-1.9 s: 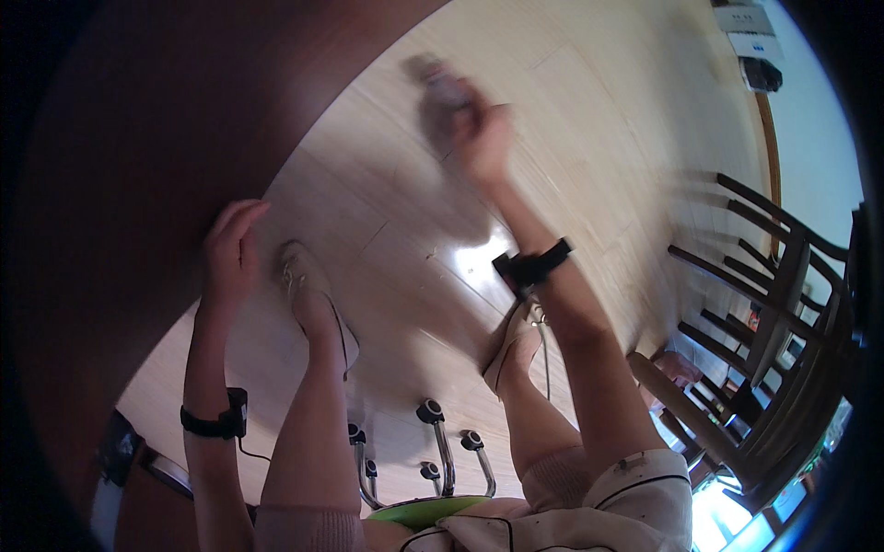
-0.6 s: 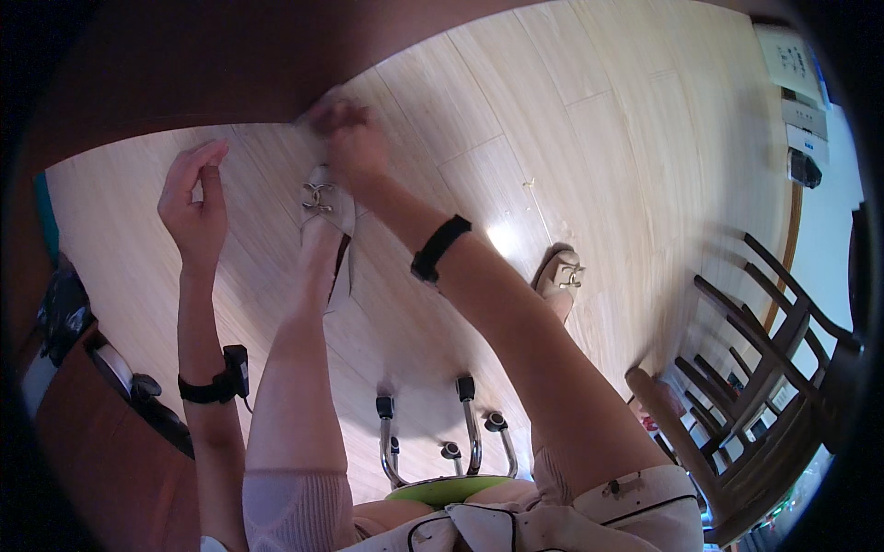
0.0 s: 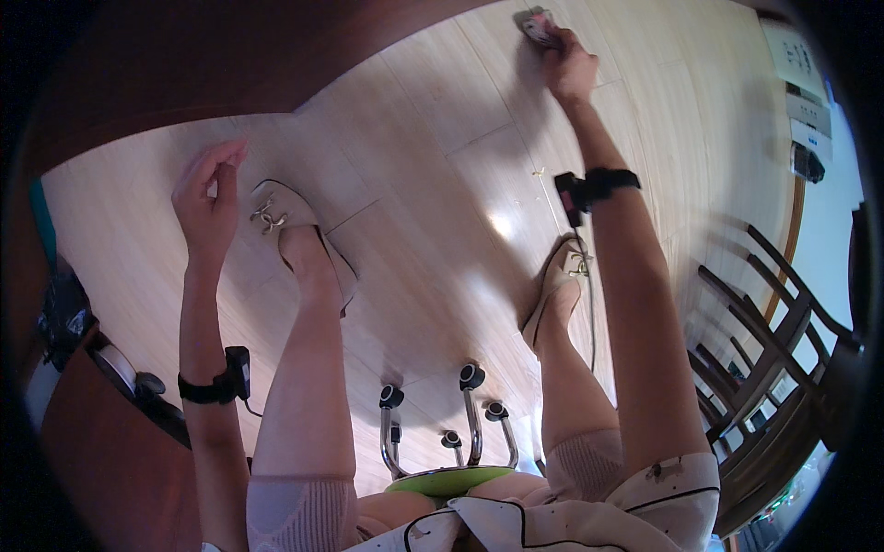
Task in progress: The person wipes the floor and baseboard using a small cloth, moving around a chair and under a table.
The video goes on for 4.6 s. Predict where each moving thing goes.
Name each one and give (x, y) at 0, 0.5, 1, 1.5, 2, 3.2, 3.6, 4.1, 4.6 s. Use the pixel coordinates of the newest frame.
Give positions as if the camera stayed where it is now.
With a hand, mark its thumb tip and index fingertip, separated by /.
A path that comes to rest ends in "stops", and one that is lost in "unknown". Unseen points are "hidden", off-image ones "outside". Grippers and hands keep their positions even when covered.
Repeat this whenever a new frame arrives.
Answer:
small patterned cloth: (540, 30) (451, 171) (492, 88) (638, 118) (498, 170) (501, 172) (600, 38) (507, 121) (649, 120)
left hand: (230, 158)/(242, 143) (311, 122)/(329, 112) (367, 134)/(384, 126) (413, 130)/(429, 125) (440, 119)/(451, 102) (453, 114)/(464, 104) (433, 126)/(442, 117) (445, 119)/(453, 108) (422, 129)/(431, 120)
right hand: (539, 46)/(531, 26) (478, 176)/(457, 161) (511, 109)/(499, 96) (643, 138)/(646, 122) (520, 185)/(501, 160) (521, 174)/(500, 155) (602, 48)/(604, 36) (524, 140)/(503, 129) (645, 135)/(646, 116)

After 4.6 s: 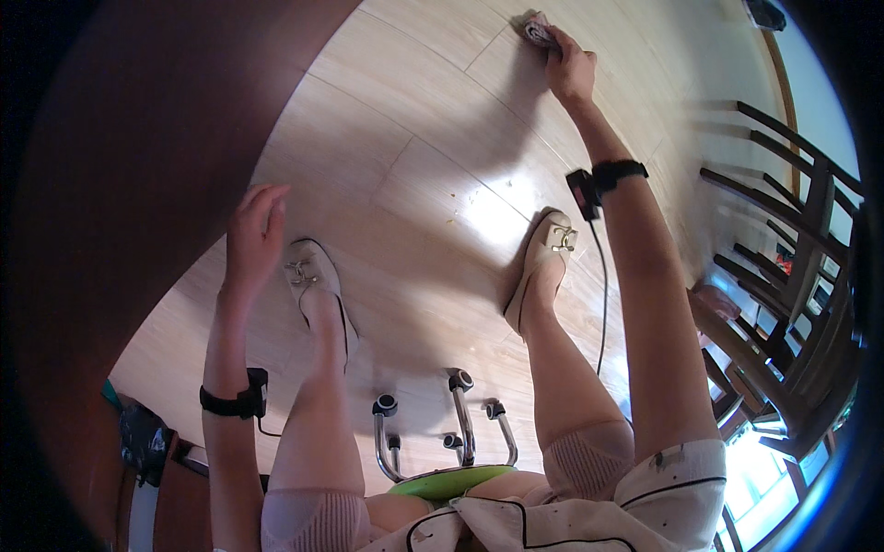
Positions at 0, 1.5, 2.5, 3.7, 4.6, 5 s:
small patterned cloth: (540, 33) (612, 77) (632, 115) (603, 150) (587, 206) (549, 201)
left hand: (278, 203)/(285, 187) (305, 199)/(312, 180) (319, 194)/(321, 134) (360, 207)/(390, 164) (357, 200)/(406, 169) (354, 200)/(401, 169)
right hand: (545, 52)/(535, 30) (610, 92)/(611, 73) (625, 131)/(627, 114) (605, 152)/(608, 136) (591, 230)/(594, 208) (555, 223)/(561, 205)

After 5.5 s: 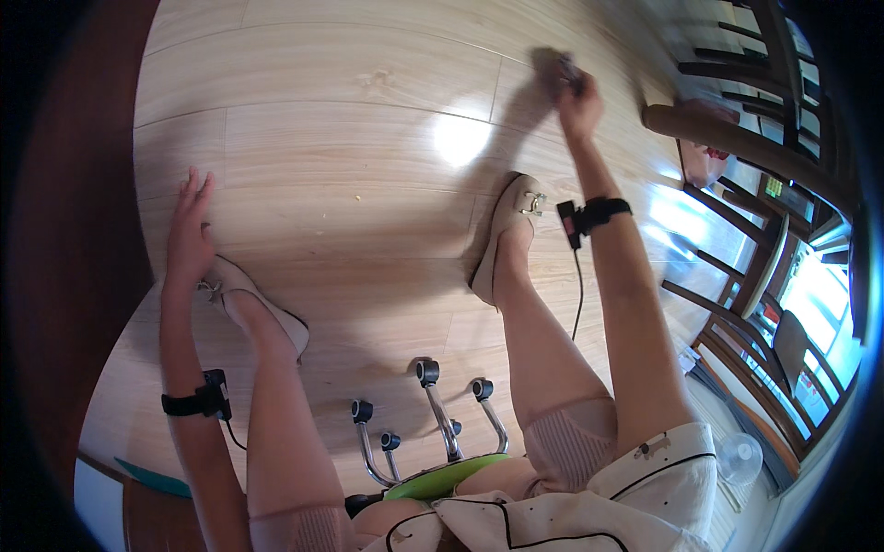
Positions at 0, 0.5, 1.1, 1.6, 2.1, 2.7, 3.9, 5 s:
small patterned cloth: (569, 76) (273, 143) (253, 155) outside (280, 79) (303, 3) (171, 196) outside
left hand: (198, 228)/(212, 172) (199, 226)/(211, 173) (200, 226)/(213, 172) (202, 229)/(215, 174) (195, 229)/(207, 181) (184, 239)/(193, 192) (146, 251)/(148, 211) (200, 231)/(201, 173)
right hand: (565, 85)/(569, 73) (300, 150)/(282, 136) (279, 166)/(260, 153) (469, 8)/outside (297, 92)/(286, 83) (314, 28)/(299, 14) (190, 191)/(176, 201) outside

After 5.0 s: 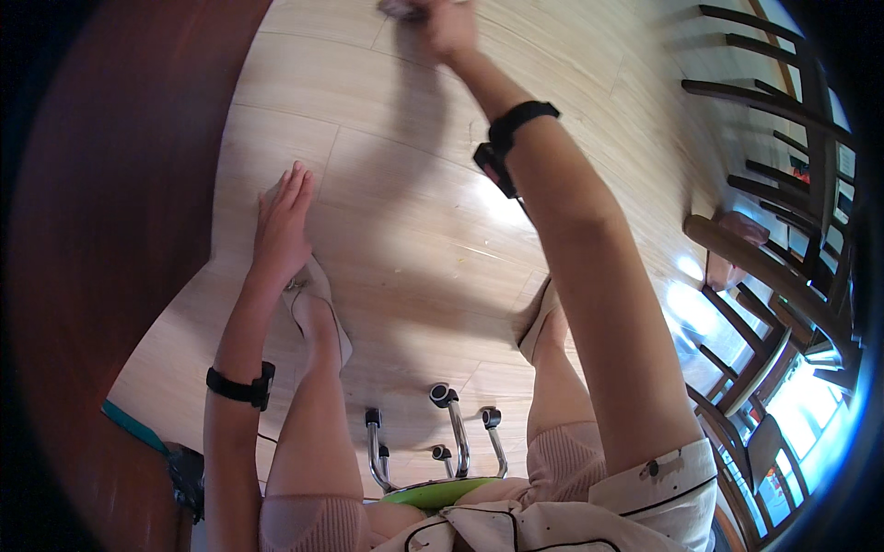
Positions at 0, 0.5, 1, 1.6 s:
small patterned cloth: (402, 8) (441, 285) (462, 144) (655, 196)
left hand: (292, 225)/(309, 173) (286, 225)/(308, 174) (336, 210)/(373, 166) (333, 198)/(370, 160)
right hand: (418, 13)/(401, 6) (461, 272)/(434, 278) (481, 164)/(468, 143) (648, 208)/(654, 192)

